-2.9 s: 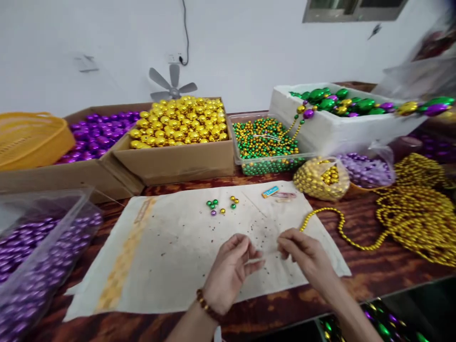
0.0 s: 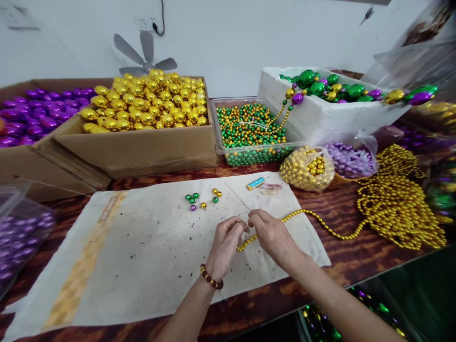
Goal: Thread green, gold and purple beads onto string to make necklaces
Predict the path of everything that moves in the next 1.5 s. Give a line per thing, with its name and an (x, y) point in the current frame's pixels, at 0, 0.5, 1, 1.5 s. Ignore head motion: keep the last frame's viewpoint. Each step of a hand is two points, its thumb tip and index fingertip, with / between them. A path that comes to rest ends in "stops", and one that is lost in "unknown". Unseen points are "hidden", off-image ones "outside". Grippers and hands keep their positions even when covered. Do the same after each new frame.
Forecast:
long gold bead strand: (319, 219) (315, 218) (324, 225) (328, 229)
thin white string: (246, 228) (242, 221) (253, 222) (227, 220)
left hand: (244, 224)/(246, 233) (242, 223)/(247, 232) (246, 228)/(251, 236) (226, 210)/(231, 205)
right hand: (257, 225)/(249, 228) (250, 218)/(249, 223) (266, 201)/(267, 205) (235, 230)/(227, 230)

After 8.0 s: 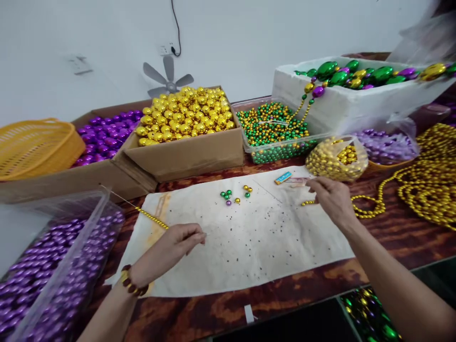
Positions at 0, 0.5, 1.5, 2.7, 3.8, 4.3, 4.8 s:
short gold bead strand: (155, 219) (147, 225) (153, 230) stops
thin white string: (217, 231) (226, 221) (248, 224) (243, 222) hidden (248, 242) (225, 243)
small thread snips: (299, 181) (299, 181) (297, 176) (302, 234) (288, 184) (301, 174) (308, 181)
left hand: (200, 235)/(199, 247) (198, 228)/(199, 224) (248, 217)/(248, 217) (242, 217)/(243, 218) (199, 227)/(200, 236) unknown

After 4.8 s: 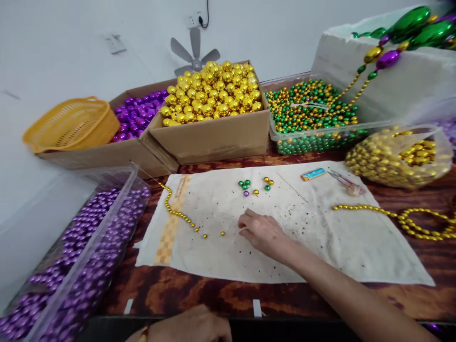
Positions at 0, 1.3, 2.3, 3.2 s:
thin white string: (239, 231) (291, 224) (284, 240) (288, 244)
long beading needle: (292, 187) hidden (294, 245) (295, 248)
left hand: outside (307, 177)/(307, 180) (289, 265)/(293, 245) (290, 267)/(293, 247)
right hand: (247, 229)/(245, 229) (322, 225)/(316, 233) (310, 260)/(306, 266) (309, 260)/(307, 266)

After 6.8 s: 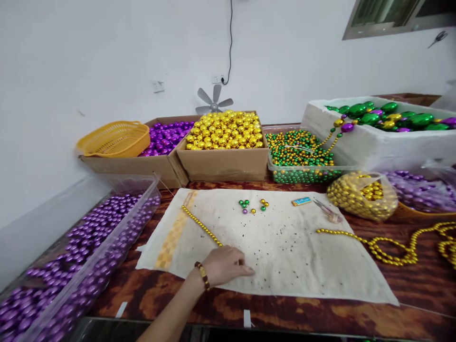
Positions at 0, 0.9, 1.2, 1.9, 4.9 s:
long beading needle: hidden hidden (301, 229) (289, 235) hidden
left hand: (253, 270)/(243, 275) (250, 216)/(254, 217) (268, 209)/(268, 206) (270, 204)/(274, 203) unknown

